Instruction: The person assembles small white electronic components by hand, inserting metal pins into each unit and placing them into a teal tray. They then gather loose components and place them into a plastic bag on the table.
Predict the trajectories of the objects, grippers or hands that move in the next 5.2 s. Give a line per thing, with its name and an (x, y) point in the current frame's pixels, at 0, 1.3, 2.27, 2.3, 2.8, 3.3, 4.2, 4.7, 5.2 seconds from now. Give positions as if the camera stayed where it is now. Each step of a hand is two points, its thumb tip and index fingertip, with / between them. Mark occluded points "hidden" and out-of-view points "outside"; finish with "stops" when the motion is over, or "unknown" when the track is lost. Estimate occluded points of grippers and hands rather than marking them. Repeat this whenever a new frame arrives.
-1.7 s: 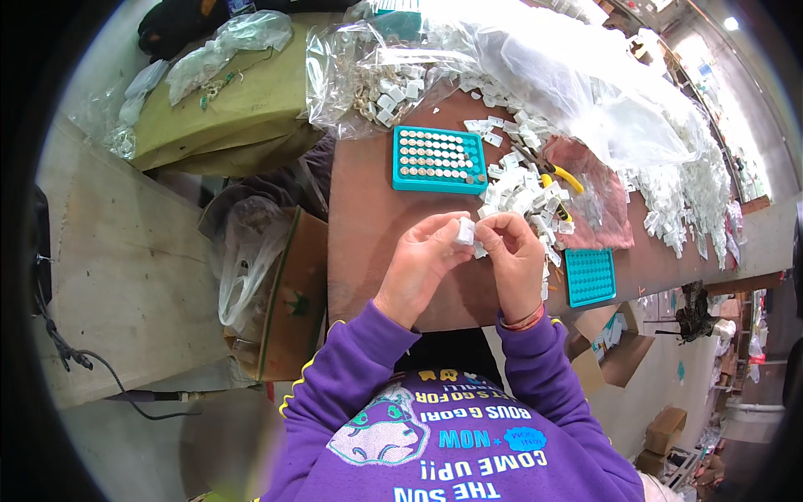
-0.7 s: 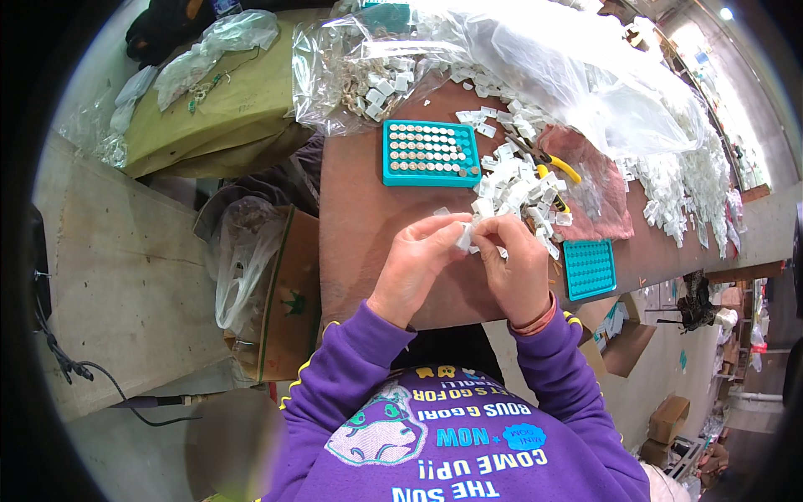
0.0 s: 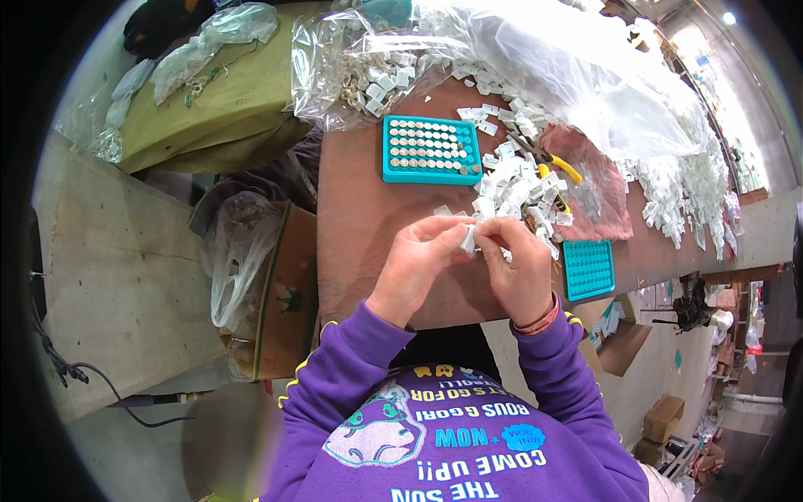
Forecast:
small white plastic battery case: (472, 114) (472, 114) (469, 110) (468, 109) (455, 145) (431, 216) (418, 248) (399, 244) (398, 263)
coiled LED wire with small circuit board: hidden hidden hidden hidden hidden hidden (543, 221) (480, 278) (471, 298)
left hand: (457, 226)/(470, 218) (460, 229)/(469, 225) (456, 111)/(439, 102) (455, 110)/(439, 101) (462, 86)/(452, 82) (422, 210)/(426, 212) (442, 247)/(441, 245) (423, 232)/(442, 218) (431, 254)/(445, 244)
right hand: (482, 236)/(485, 233) (485, 236)/(489, 227) (720, 461)/(732, 468) (720, 466)/(731, 473) unknown

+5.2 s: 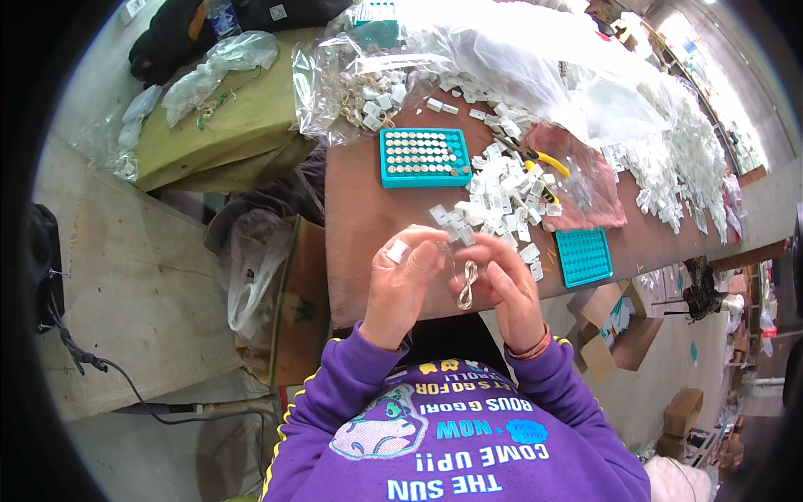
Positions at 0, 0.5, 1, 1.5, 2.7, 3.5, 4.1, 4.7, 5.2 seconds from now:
small white plastic battery case: (397, 252) (397, 265) (419, 263) (422, 265) (430, 262) (450, 247) (475, 272) (449, 247) (448, 246)
coiled LED wire with small circuit board: (467, 284) (470, 287) (480, 303) hidden (465, 275) (471, 300) (470, 330) (470, 314) (470, 301)
left hand: (426, 244)/(439, 236) (432, 254)/(440, 247) (455, 262)/(461, 260) (453, 260)/(457, 259) (449, 256)/(460, 258) (452, 267)/(445, 250) (469, 301)/(460, 278) (458, 264)/(444, 256) (454, 262)/(441, 256)
right hand: (480, 271)/(477, 236) (478, 269)/(471, 268) (472, 259)/(462, 260) (468, 268)/(469, 257) (467, 280)/(468, 269) (471, 261)/(462, 265) (475, 291)/(457, 281) (471, 276)/(471, 270) (472, 272)/(473, 274)

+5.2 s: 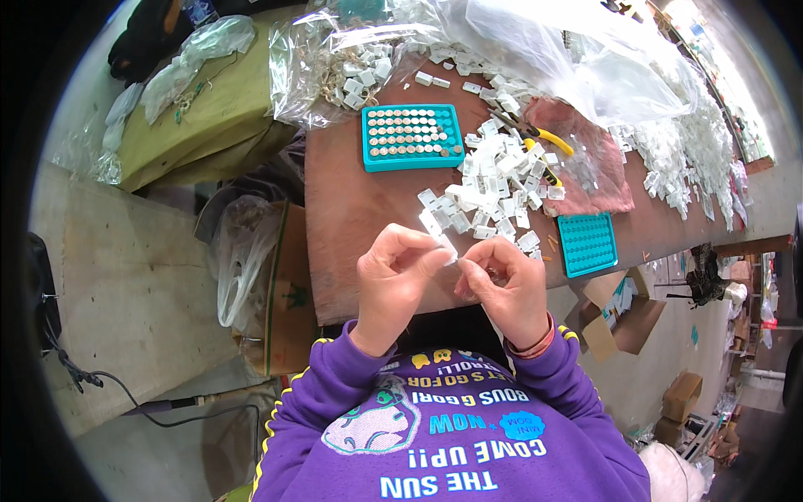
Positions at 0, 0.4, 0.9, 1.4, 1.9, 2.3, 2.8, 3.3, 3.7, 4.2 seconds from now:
small white plastic battery case: (438, 236) (439, 219) (410, 178) (412, 174) (414, 172) (415, 171) (428, 175) (432, 175) (425, 176) (423, 175)
coiled LED wire with small circuit board: (461, 299) (461, 287) (431, 234) hidden hidden hidden (435, 238) (437, 242) (437, 235) (436, 235)
left hand: (444, 254)/(429, 249) (429, 230)/(432, 230) (397, 181)/(409, 184) (397, 181)/(407, 178) (400, 183)/(409, 176) (402, 184)/(408, 178) (414, 189)/(421, 182) (415, 188)/(423, 184) (408, 184)/(417, 180) (408, 185)/(415, 180)
right hand: (464, 265)/(465, 266) (454, 259)/(452, 257) (465, 148)/(466, 140) (450, 127)/(447, 123) (447, 124)/(442, 115) (444, 129)/(442, 123) (441, 191)/(437, 186) (441, 196)/(428, 183) (455, 132)/(452, 124) (449, 139)/(450, 134)

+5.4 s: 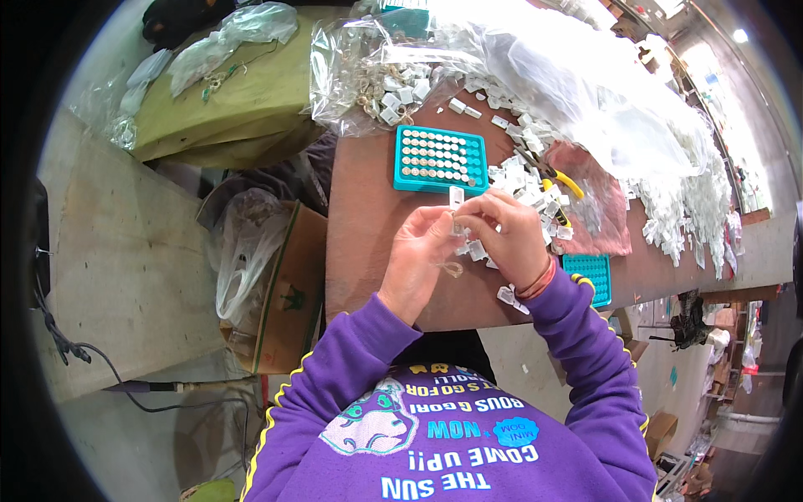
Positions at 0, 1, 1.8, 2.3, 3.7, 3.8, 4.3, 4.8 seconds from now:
small white plastic battery case: (457, 207) (464, 243) (465, 232) (456, 233) (476, 242) stops
coiled LED wire with small circuit board: (452, 269) hidden (471, 278) (467, 274) (454, 280) (455, 281) stops
left hand: (442, 214)/(449, 211) (446, 228)/(474, 225) (448, 230)/(461, 218) (442, 232)/(451, 215) (465, 234)/(475, 226) (469, 236)/(477, 227) (459, 227)/(473, 223) (459, 233)/(474, 229)
right hand: (468, 220)/(464, 209) (468, 258)/(468, 231) (551, 246)/(554, 227) (579, 214)/(580, 210) (487, 249)/(470, 221) (487, 253)/(467, 224) (490, 240)/(491, 232) (487, 246)/(480, 238)

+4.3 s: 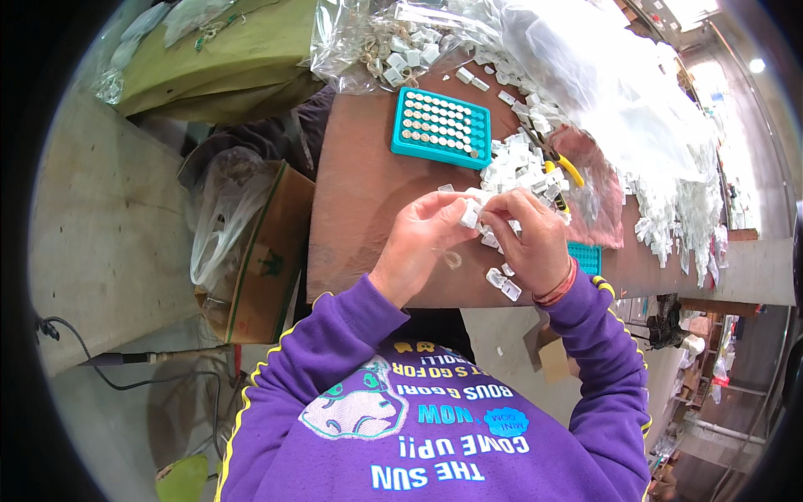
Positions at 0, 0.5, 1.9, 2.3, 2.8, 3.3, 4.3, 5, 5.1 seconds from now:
small white plastic battery case: (472, 79) (472, 79) (472, 79) (487, 76) (389, 189) (428, 218) (450, 225) (467, 249) (467, 249)
coiled LED wire with small circuit board: hidden hidden hidden hidden hidden (541, 187) (521, 241) (489, 322) (484, 321)
left hand: (458, 199)/(472, 196) (458, 205)/(472, 203) (459, 83)/(480, 68) (476, 73)/(482, 71) (384, 155)/(402, 151) (445, 223)/(446, 211) (487, 229)/(489, 218) (497, 256)/(502, 257) (496, 257)/(502, 257)
right hand: (490, 216)/(492, 208) (485, 222)/(480, 213) (538, 277)/(542, 272) (555, 276)/(558, 272) (524, 200)/(524, 190) (538, 194)/(545, 184) (514, 248)/(508, 225) (527, 273)/(535, 258) (522, 277)/(527, 261)

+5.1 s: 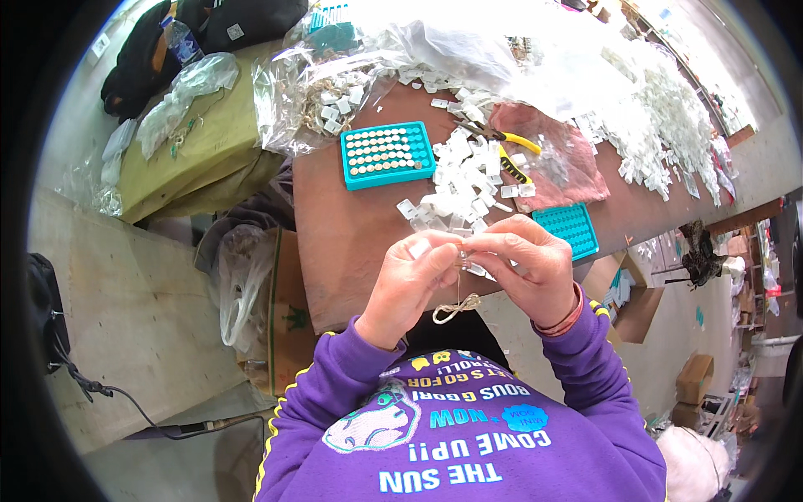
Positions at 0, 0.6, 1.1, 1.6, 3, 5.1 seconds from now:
small white plastic battery case: (419, 248) (428, 250) (424, 249) (430, 250) (428, 252) (401, 244)
coiled LED wire with small circuit board: (457, 307) (455, 313) (466, 303) (462, 308) (464, 302) (415, 262)
left hand: (448, 247)/(460, 246) (457, 248)/(470, 252) (457, 248)/(466, 247) (458, 248)/(467, 256) (447, 247)/(459, 250) (409, 265)/(397, 254)
right hand: (480, 256)/(473, 240) (487, 258)/(475, 244) (473, 267)/(460, 266) (472, 277)/(461, 274) (471, 275)/(459, 280) (425, 263)/(415, 262)

